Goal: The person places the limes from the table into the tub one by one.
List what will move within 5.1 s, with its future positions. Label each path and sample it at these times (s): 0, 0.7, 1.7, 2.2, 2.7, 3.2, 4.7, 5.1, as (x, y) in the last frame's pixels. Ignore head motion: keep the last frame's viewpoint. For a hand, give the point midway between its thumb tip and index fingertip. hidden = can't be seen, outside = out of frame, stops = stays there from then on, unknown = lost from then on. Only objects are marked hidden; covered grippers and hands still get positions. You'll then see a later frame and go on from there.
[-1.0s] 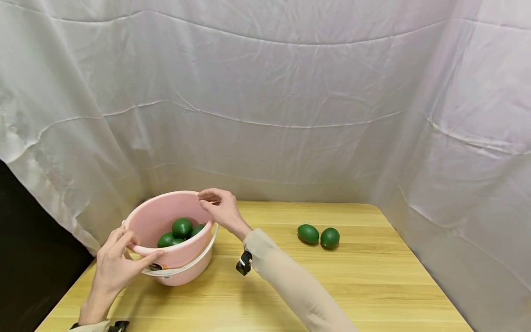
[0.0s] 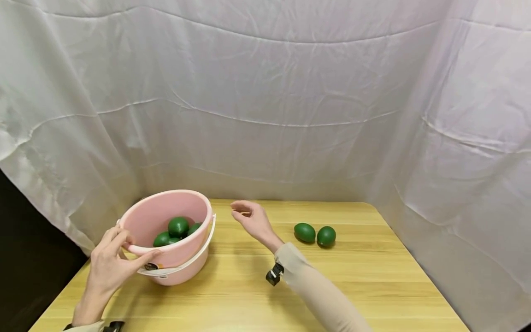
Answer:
green lime: (304, 232) (304, 232) (303, 231) (296, 232) (289, 232) (281, 221) (244, 204) (228, 200)
right hand: (233, 208) (262, 214) (298, 226) (289, 229) (285, 231) (276, 222) (238, 206) (220, 201)

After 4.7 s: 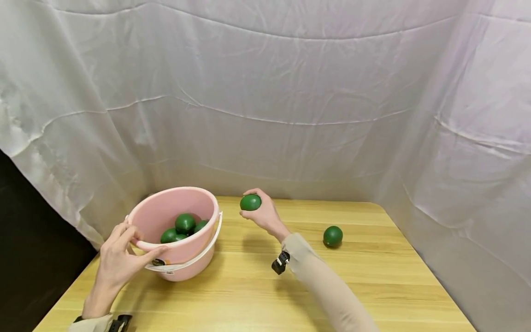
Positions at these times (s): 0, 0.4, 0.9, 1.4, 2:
green lime: (251, 203) (235, 199) (216, 195) (201, 196) (199, 207)
right hand: (244, 205) (227, 199) (208, 196) (199, 196) (195, 194)

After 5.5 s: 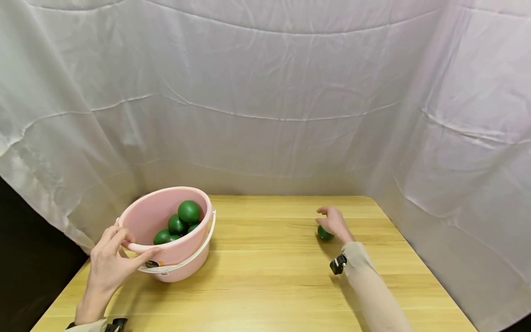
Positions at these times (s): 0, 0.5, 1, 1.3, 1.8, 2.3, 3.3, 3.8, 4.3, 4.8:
green lime: (325, 231) (324, 230) (313, 220) (306, 210) (294, 199) (271, 197) (229, 191) (208, 196) (195, 201) (185, 232)
right hand: (318, 214) (322, 224) (312, 219) (304, 208) (287, 198) (263, 198) (224, 193) (203, 197) (188, 202) (186, 206)

